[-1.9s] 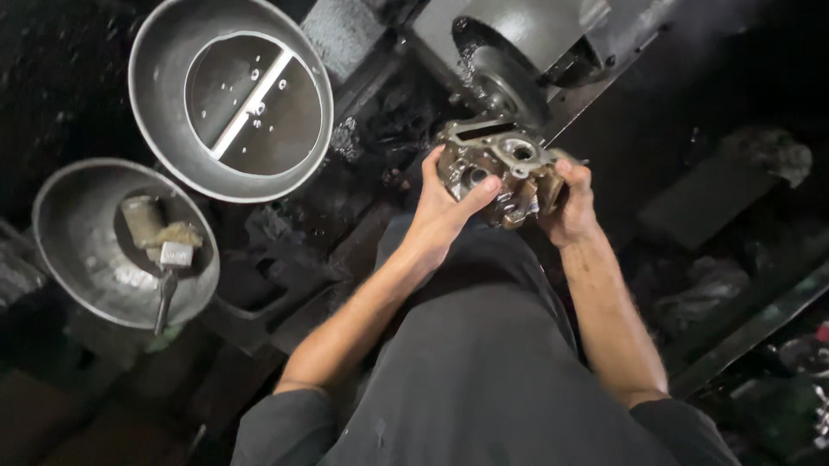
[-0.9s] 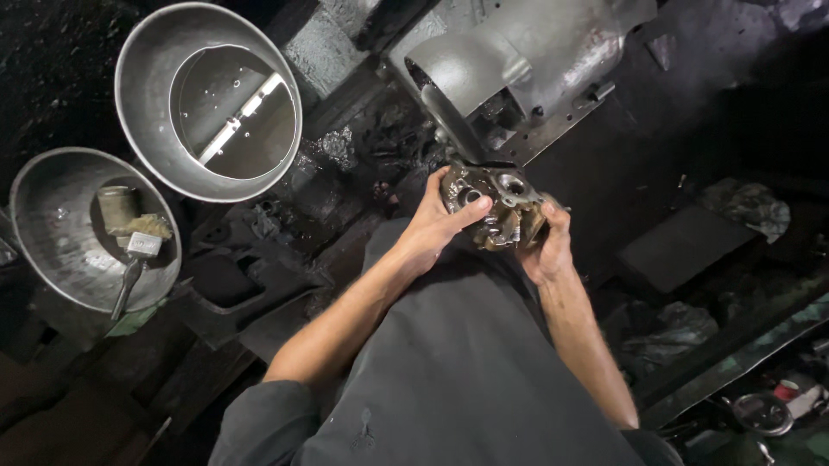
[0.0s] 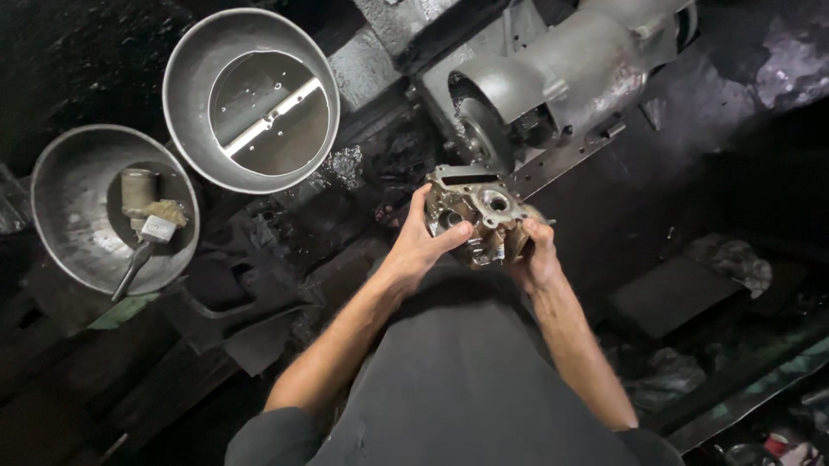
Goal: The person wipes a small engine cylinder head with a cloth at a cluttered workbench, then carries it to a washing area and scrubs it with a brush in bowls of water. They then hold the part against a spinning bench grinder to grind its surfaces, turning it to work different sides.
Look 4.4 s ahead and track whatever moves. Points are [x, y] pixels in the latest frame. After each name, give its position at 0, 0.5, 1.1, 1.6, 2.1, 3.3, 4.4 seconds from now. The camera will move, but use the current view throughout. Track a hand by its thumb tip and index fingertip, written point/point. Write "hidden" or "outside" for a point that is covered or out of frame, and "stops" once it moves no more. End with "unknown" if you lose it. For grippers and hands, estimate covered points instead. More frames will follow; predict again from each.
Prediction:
metal engine cylinder head: [479, 216] [505, 213] [606, 245] [547, 244] [471, 221] [488, 210] [503, 211]
left hand: [469, 226]/[447, 182] [496, 207]/[480, 175] [549, 282]/[566, 198] [507, 271]/[522, 211] [449, 235]/[440, 192] [456, 203]/[464, 184] [479, 184]/[488, 182]
right hand: [529, 219]/[494, 201] [553, 220]/[530, 209] [589, 300]/[691, 257] [610, 220]/[563, 209] [524, 204]/[488, 189] [542, 195]/[507, 184] [558, 199]/[519, 189]

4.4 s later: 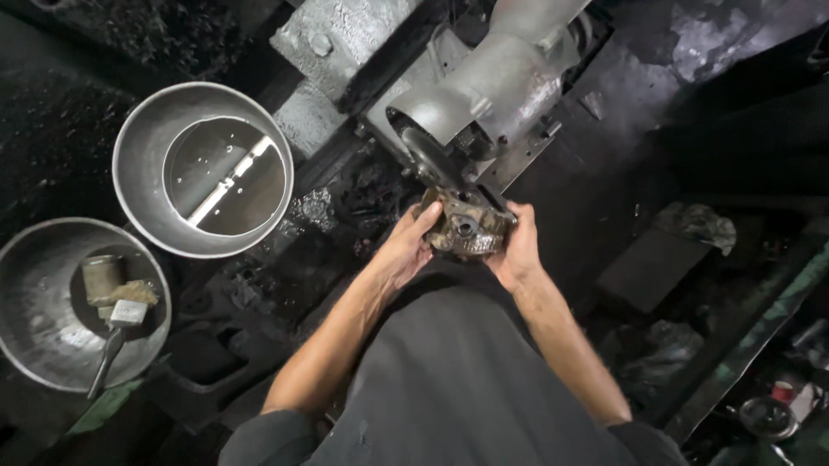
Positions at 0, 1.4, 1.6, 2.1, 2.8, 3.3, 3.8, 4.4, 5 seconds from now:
metal engine cylinder head: [466, 225] [443, 218] [460, 220] [462, 222] [469, 217] [449, 217] [462, 219] [449, 212] [450, 211]
left hand: [437, 205]/[447, 201] [412, 213]/[414, 203] [428, 204]/[433, 199] [433, 209]/[428, 202] [437, 196]/[442, 195] [412, 198]/[423, 200] [427, 195]/[434, 197] [414, 195]/[420, 193] [426, 199]/[413, 193]
right hand: [513, 204]/[477, 201] [488, 186]/[450, 200] [504, 188]/[468, 197] [502, 188]/[466, 196] [508, 186]/[475, 188] [490, 182]/[453, 191] [502, 188]/[467, 191] [491, 181]/[455, 188] [490, 178]/[452, 187]

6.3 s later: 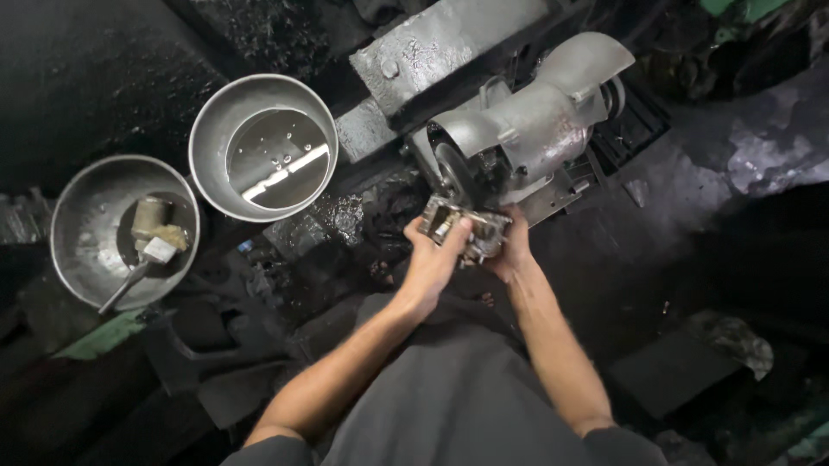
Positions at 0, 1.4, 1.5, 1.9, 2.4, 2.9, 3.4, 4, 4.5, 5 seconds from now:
metal engine cylinder head: [465, 232] [509, 293] [483, 299] [439, 280] [449, 275] [468, 266] [458, 250] [457, 252] [458, 258] [449, 254]
left hand: [465, 222]/[430, 216] [450, 245]/[486, 252] [444, 243]/[490, 250] [401, 241]/[432, 242] [416, 267]/[429, 246] [449, 263]/[445, 233] [454, 244]/[441, 222] [467, 250]/[433, 226] [471, 264]/[437, 230] [456, 257]/[432, 226]
right hand: [505, 205]/[466, 213] [550, 256]/[510, 255] [525, 258]/[493, 257] [473, 322]/[483, 257] [477, 295]/[481, 253] [513, 264]/[501, 247] [502, 245]/[486, 242] [505, 256]/[481, 246] [514, 250]/[479, 247] [501, 253]/[473, 251]

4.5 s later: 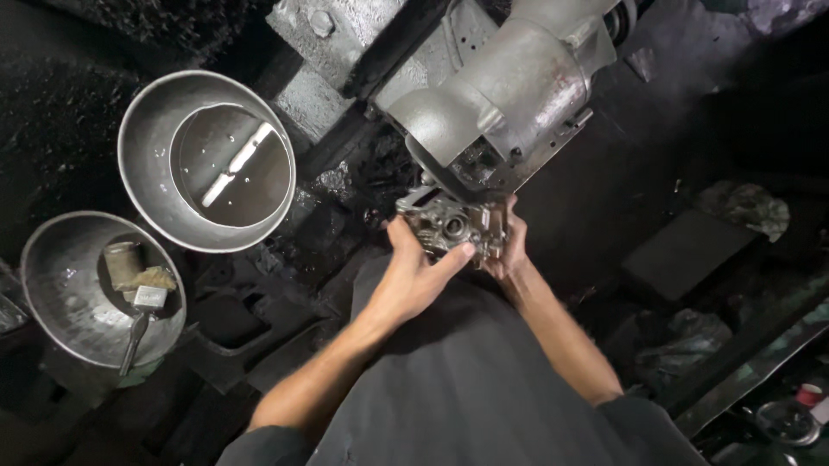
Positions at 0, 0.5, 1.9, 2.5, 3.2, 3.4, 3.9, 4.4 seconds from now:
metal engine cylinder head: [452, 227] [442, 223] [475, 229] [479, 276] [439, 263] [460, 257] [473, 246] [475, 222]
left hand: [466, 245]/[423, 209] [449, 242]/[417, 206] [440, 218]/[466, 193] [433, 221]/[478, 229] [426, 312]/[398, 274] [407, 303]/[380, 270] [429, 263]/[441, 213] [444, 221]/[442, 197]
right hand: [510, 198]/[472, 200] [497, 199]/[466, 203] [493, 241]/[514, 204] [537, 261]/[491, 236] [471, 249]/[443, 224] [487, 232]/[445, 219] [519, 200]/[481, 211] [521, 185]/[485, 196]

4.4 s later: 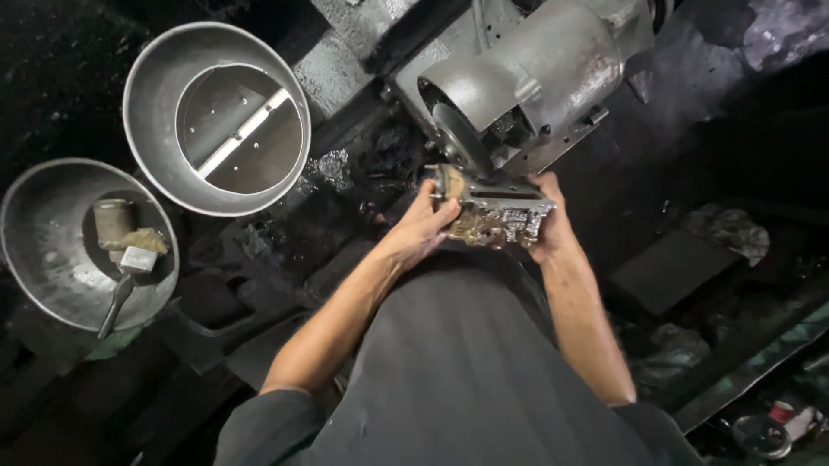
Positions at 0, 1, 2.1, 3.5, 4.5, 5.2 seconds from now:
metal engine cylinder head: [487, 208] [486, 211] [460, 213] [555, 253] [491, 222] [490, 221]
left hand: [456, 204]/[455, 181] [461, 207]/[450, 182] [441, 223]/[422, 193] [507, 285]/[535, 206] [479, 201]/[488, 197] [478, 203]/[495, 202]
right hand: [537, 174]/[498, 184] [531, 176]/[500, 176] [518, 163]/[475, 166] [656, 298]/[650, 248] [527, 215]/[530, 194] [524, 213]/[533, 194]

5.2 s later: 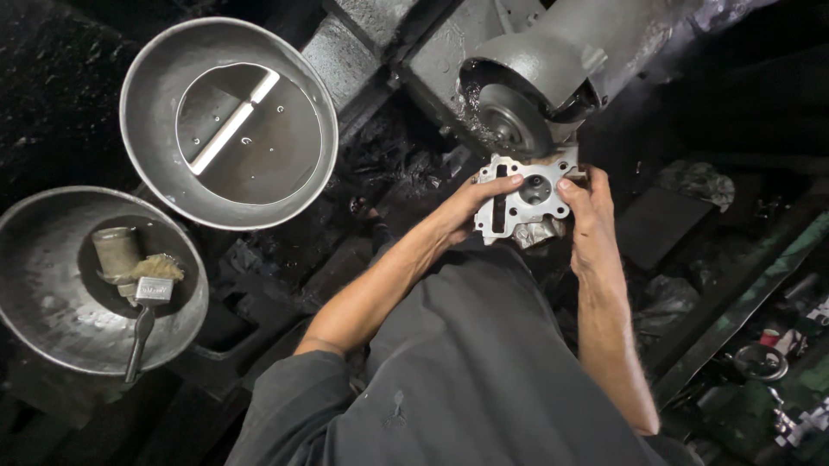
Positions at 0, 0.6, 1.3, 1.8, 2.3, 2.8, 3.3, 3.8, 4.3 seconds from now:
metal engine cylinder head: [527, 197] [520, 200] [523, 199] [529, 192] [530, 187] [537, 214] [517, 187] [492, 185] [522, 190]
left hand: [518, 179]/[528, 178] [504, 176]/[526, 182] [505, 168]/[532, 176] [507, 164]/[532, 170] [518, 164]/[538, 169] [529, 207]/[508, 174] [501, 167]/[506, 164] [476, 160]/[497, 163] [503, 165]/[526, 173]
right hand: [564, 184]/[566, 165] [542, 187]/[565, 168] [531, 181]/[576, 164] [543, 179]/[577, 161] [561, 174]/[575, 155] [574, 195]/[555, 172] [552, 166]/[548, 153] [510, 179]/[535, 158] [543, 182]/[565, 161]

